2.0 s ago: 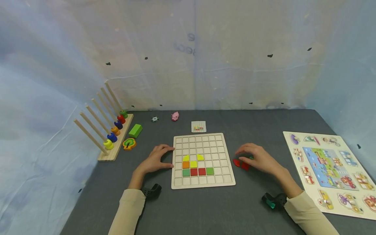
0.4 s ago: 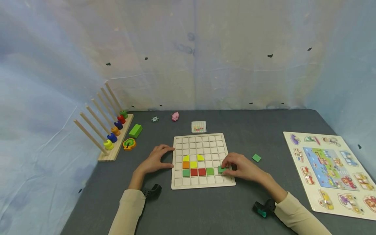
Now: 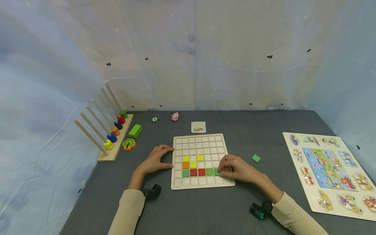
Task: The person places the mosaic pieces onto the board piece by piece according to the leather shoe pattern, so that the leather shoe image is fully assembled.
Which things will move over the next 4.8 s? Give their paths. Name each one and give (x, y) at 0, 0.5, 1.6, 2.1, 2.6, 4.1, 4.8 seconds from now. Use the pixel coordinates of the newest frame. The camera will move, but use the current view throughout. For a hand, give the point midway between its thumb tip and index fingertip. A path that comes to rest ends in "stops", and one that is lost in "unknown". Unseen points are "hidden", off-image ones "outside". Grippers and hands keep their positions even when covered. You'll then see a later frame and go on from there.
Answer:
green square tile: (256, 158) (256, 158) (255, 159) (234, 157) (209, 166) (201, 164) (201, 164)
right hand: (218, 175) (223, 165) (251, 159) (231, 158) (207, 168) (214, 156) (233, 163)

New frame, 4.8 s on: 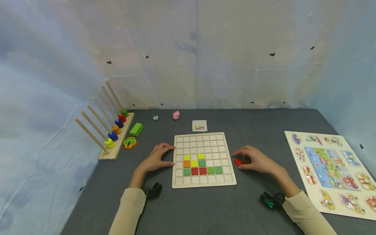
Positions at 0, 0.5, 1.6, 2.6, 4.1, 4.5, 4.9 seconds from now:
red square tile: (246, 164) (246, 165) (214, 163) (210, 163) stops
red quarter-circle tile: (237, 162) (237, 162) hidden hidden (239, 161) (234, 158) (225, 159)
right hand: (234, 162) (240, 164) (210, 165) (211, 163) (234, 164) (230, 160) (221, 159)

